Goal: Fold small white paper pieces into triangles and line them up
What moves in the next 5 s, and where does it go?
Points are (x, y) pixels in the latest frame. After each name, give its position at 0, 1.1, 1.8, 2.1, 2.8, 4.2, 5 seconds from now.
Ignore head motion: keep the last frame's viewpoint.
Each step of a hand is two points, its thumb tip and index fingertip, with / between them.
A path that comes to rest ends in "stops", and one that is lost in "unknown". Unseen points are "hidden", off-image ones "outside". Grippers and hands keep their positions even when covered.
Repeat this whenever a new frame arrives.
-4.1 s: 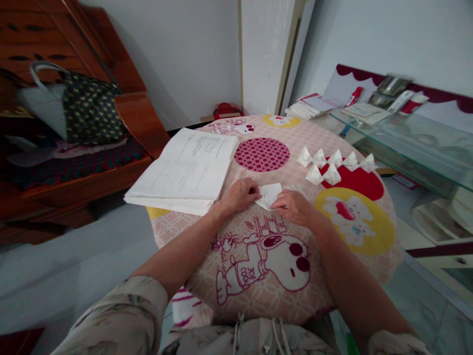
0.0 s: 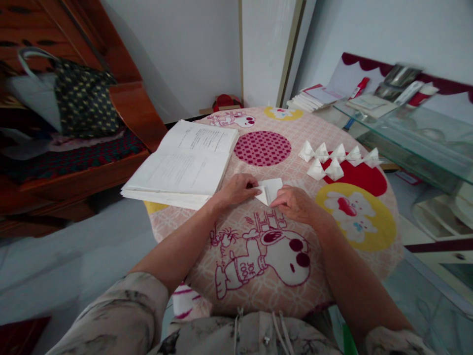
left hand: (258, 192)/(255, 194) (258, 192)/(256, 192) (258, 191)/(256, 192) (259, 191)/(257, 192) (259, 191)/(256, 192) (259, 190)/(256, 191) (249, 193)/(256, 175)

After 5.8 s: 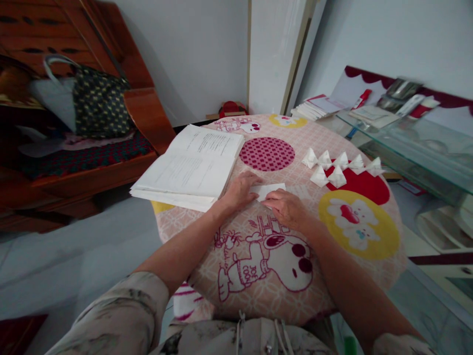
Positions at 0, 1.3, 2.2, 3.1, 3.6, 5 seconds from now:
left hand: (255, 194)/(262, 182) (258, 198)/(265, 205) (258, 216)/(266, 220) (259, 219)/(269, 219) (259, 219)/(271, 216) (260, 220)/(272, 215)

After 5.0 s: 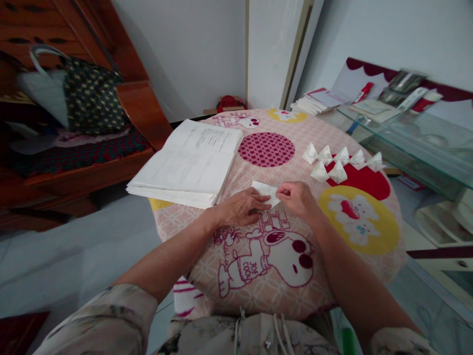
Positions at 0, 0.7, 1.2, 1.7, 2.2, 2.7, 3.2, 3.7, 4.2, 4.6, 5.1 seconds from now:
small white folded paper piece: (268, 193) (272, 194) (271, 195) (270, 194) (270, 193) (270, 194) (271, 194) (270, 194) (271, 194) (271, 194) (274, 200)
left hand: (260, 216)/(272, 212) (260, 216)/(271, 213) (260, 217)/(270, 216) (258, 218)/(268, 214) (262, 216)/(273, 210) (262, 216)/(273, 207) (262, 216)/(273, 208) (262, 216)/(273, 208) (262, 217)/(273, 208) (262, 216)/(274, 209) (262, 198)/(262, 184)
right hand: (280, 194)/(277, 197) (298, 196)/(295, 198) (284, 200)/(280, 201) (281, 190)/(277, 189) (279, 192)/(274, 189) (281, 191)/(276, 196) (280, 191)/(277, 196) (279, 191)/(276, 195) (280, 192)/(276, 193) (282, 192)/(277, 194) (286, 193)/(283, 191)

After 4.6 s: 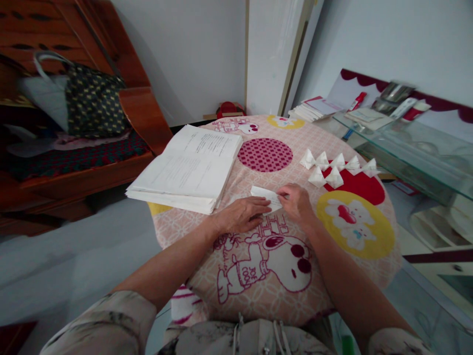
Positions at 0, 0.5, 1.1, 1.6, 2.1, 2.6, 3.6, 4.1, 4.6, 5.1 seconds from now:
left hand: (261, 221)/(273, 213) (261, 203)/(261, 189) (257, 191)/(258, 190) (260, 189)/(257, 188) (260, 192)/(263, 188) (263, 196)/(266, 194) (262, 193)/(266, 191) (259, 196)/(254, 181) (255, 196)/(251, 180) (267, 212)/(274, 212)
right hand: (281, 197)/(276, 198) (285, 198)/(281, 195) (282, 197)/(279, 190) (282, 193)/(278, 191) (282, 194)/(277, 193) (279, 196)/(274, 195) (281, 190)/(279, 192) (278, 191)/(277, 191) (278, 196)/(278, 185) (282, 191)/(275, 186)

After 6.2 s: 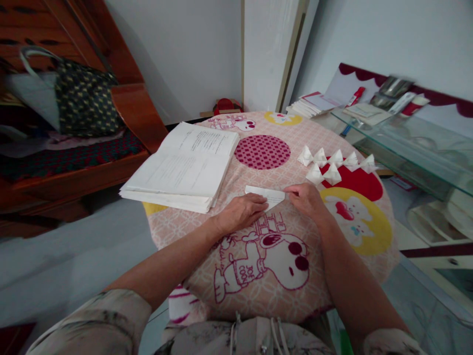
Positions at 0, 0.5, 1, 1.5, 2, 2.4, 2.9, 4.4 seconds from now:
small white folded paper piece: (269, 196) (269, 196) (269, 196) (268, 196) (262, 194) (260, 192) (257, 192) (262, 193)
left hand: (265, 214)/(270, 210) (264, 214)/(269, 209) (264, 214)/(268, 208) (264, 213)/(269, 209) (264, 214)/(268, 211) (264, 213)/(263, 210) (262, 213)/(257, 215) (263, 213)/(263, 207)
right hand: (291, 194)/(282, 191) (290, 194)/(282, 192) (284, 195)/(282, 196) (279, 195)/(274, 191) (272, 195)/(268, 198) (270, 196)/(267, 203) (267, 201)/(264, 206) (270, 196)/(271, 199)

